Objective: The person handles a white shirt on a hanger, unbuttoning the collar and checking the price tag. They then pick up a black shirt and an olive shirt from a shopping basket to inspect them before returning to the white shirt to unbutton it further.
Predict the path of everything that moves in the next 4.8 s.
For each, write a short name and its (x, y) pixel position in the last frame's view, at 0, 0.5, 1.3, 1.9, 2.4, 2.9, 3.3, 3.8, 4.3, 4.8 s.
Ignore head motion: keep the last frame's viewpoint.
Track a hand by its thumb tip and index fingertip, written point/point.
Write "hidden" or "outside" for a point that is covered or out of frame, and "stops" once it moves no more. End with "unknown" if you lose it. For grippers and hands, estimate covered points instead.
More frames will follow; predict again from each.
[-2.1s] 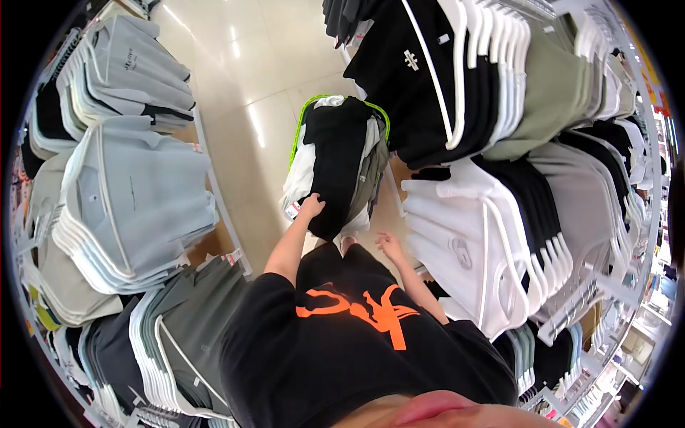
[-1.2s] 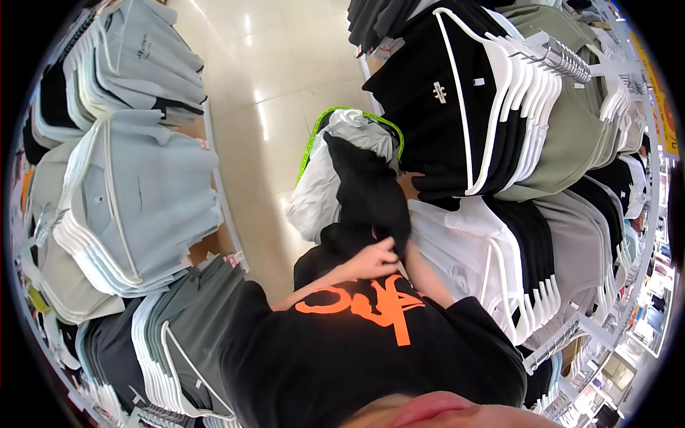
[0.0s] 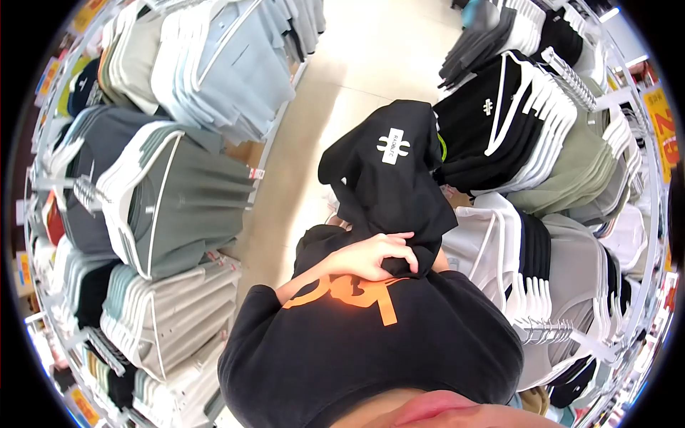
black T-shirt with small white logo: (391, 177) (352, 266) (283, 201) (290, 142) (323, 62) (366, 1) (372, 8) (425, 6) (477, 23) (487, 49)
left hand: (395, 275)/(414, 271) (348, 256)/(353, 231) (279, 179)/(296, 166) (294, 108)/(308, 105) (323, 24)/(330, 24) outside outside outside (487, 16)/(493, 21) (496, 44)/(499, 51)

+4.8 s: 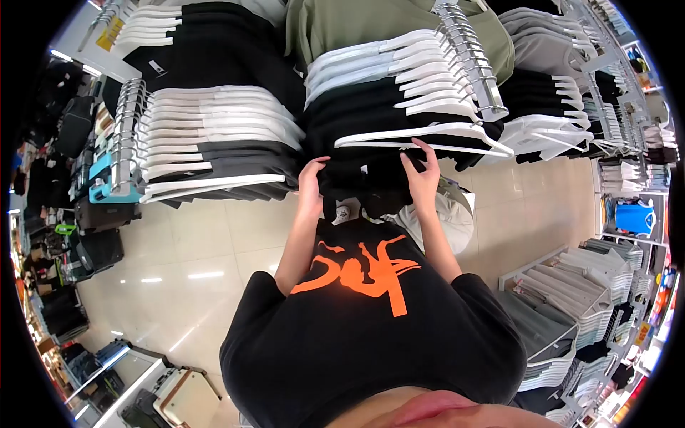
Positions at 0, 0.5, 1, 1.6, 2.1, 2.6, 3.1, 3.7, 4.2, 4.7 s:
black T-shirt with small white logo: (366, 182) (363, 177) (360, 151) (385, 156) (436, 177) (459, 187) (443, 187) (407, 175) (392, 162) (405, 161)
white plastic hanger: (428, 137) (435, 144) (456, 151) (468, 147) (461, 147) (476, 150) (460, 147) (452, 132) stops
left hand: (320, 165)/(328, 156) (330, 142)/(333, 147) (440, 132)/(435, 128) (487, 138)/(471, 133) (484, 135)/(478, 131) (485, 138)/(479, 137) (427, 148)/(419, 141) (339, 185)/(329, 190) (321, 169)/(313, 170) (327, 194)/(323, 193)
right hand: (402, 156)/(412, 146) (398, 145)/(401, 143) (393, 155)/(397, 153) (394, 169)/(399, 161) (497, 184)/(497, 179) (531, 197)/(537, 199) (504, 170)/(509, 165) (478, 189)/(481, 190) (448, 139)/(450, 135) (401, 236)/(412, 226)

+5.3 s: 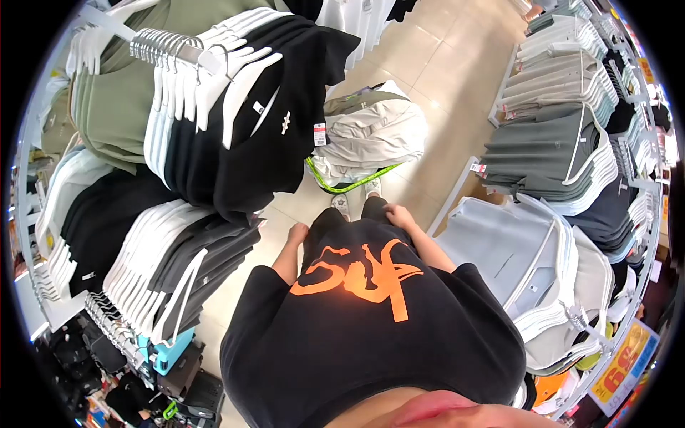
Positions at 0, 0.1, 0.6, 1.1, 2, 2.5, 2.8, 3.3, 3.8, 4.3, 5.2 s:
off-white polo shirt: (372, 137) (372, 137) (372, 137) (378, 130) (394, 98) (451, 76) (454, 89) (443, 117) (453, 123) (534, 128) (566, 111)
left hand: (306, 231)/(306, 230) (315, 224)/(315, 221) (352, 174)/(349, 175) (352, 137)/(346, 142) (414, 118)/(410, 118) (425, 97)/(419, 82) (426, 72)/(431, 66) (473, 143)/(467, 138) (472, 150)/(481, 147) (545, 149)/(550, 146) (575, 108)/(579, 110)
right hand: (387, 212)/(383, 208) (386, 209)/(383, 204) (430, 177)/(426, 174) (409, 149)/(406, 147) (408, 100)/(405, 95) (478, 63)/(463, 60) (486, 81)/(478, 81) (464, 134)/(454, 141) (465, 168)/(445, 151) (532, 146)/(536, 144) (558, 124)/(554, 123)

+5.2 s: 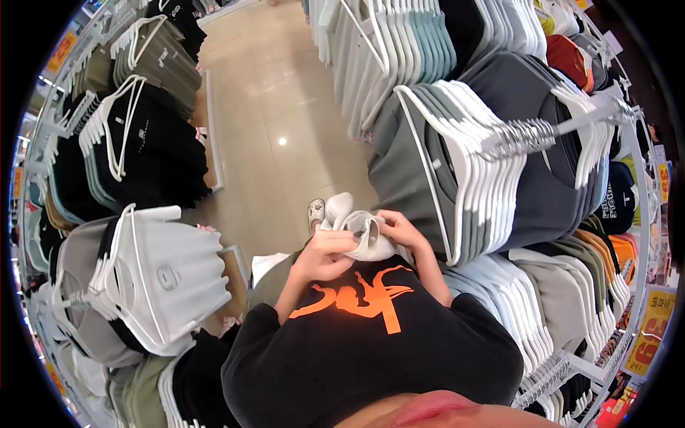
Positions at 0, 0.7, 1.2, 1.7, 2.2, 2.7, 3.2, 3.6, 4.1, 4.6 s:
off-white polo shirt: (355, 230) (269, 97) (260, 61) (274, 14) outside (320, 14) (322, 9) (327, 14) (332, 7) outside
white plastic hanger: (371, 32) (371, 32) (371, 32) (371, 32) (371, 32) (371, 32) (371, 32) (371, 32) (360, 26) (360, 19)
left hand: (348, 256)/(354, 253) (256, 135)/(265, 125) (257, 75)/(266, 68) (261, 22)/(262, 21) outside outside outside outside/(344, 1) outside outside
right hand: (374, 225)/(370, 225) (251, 112)/(268, 113) (248, 53)/(259, 51) (289, 8)/(296, 6) outside (327, 50)/(337, 47) (331, 23)/(342, 29) (345, 24)/(354, 30) (352, 22)/(358, 27) (342, 20)/(344, 22)

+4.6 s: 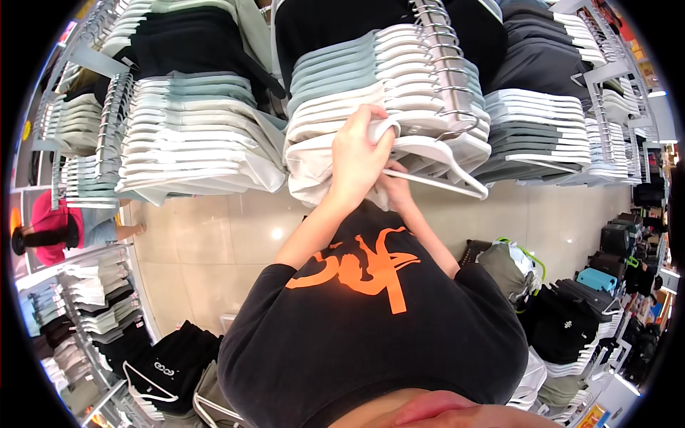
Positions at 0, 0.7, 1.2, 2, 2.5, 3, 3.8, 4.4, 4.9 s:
off-white polo shirt: (326, 166) (380, 170) (430, 177) (467, 193) (451, 199) (440, 192) (398, 171) (393, 166) (390, 167)
white plastic hanger: (417, 155) (442, 167) (443, 160) (461, 165) (441, 160) (426, 149) (416, 143) stops
left hand: (385, 128)/(381, 116) (457, 151)/(443, 135) (465, 145)/(452, 133) (467, 140)/(443, 127) (424, 167)/(399, 153) (405, 176)/(381, 165) (401, 186)/(393, 178) (393, 180)/(397, 169) (378, 178)/(375, 170)
right hand: (371, 172)/(372, 170) (388, 180)/(385, 174) (474, 180)/(470, 173) (514, 205)/(516, 186) (461, 211)/(458, 199) (442, 195)/(438, 184) (411, 176)/(410, 177) (405, 185)/(407, 181) (397, 191)/(398, 190)

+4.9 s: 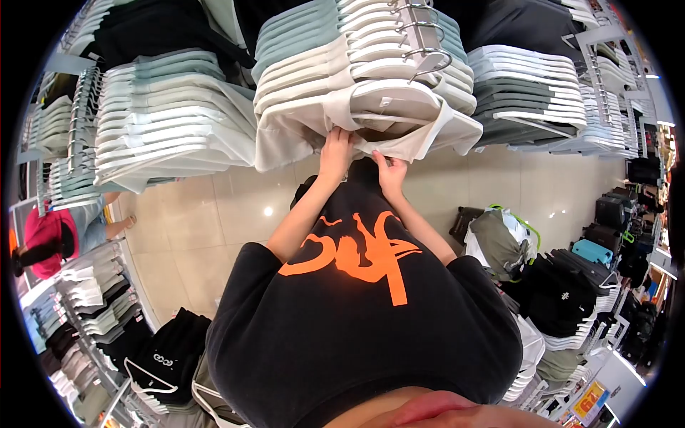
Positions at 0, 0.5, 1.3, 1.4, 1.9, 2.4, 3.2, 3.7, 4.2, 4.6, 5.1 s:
off-white polo shirt: (366, 128) (360, 126) (355, 129) (354, 130) (353, 133) (354, 132) (358, 130) (356, 131) (361, 130) stops
left hand: (353, 140)/(350, 131) (356, 142)/(355, 139) (355, 148)/(355, 145) (355, 152)/(354, 148) (354, 163)/(350, 163) (356, 159)/(353, 159) (360, 161)/(359, 159) (361, 168)/(358, 155) (365, 167)/(363, 158) (364, 169)/(362, 164) (367, 172)/(366, 171)
right hand: (375, 153)/(377, 153) (369, 147)/(371, 145) (365, 159)/(368, 151) (365, 160)/(368, 151) (360, 165)/(360, 162) (365, 162)/(360, 161) (367, 166)/(364, 161) (365, 159)/(365, 155) (368, 162)/(365, 158) (368, 165)/(367, 162) (372, 170)/(373, 165)

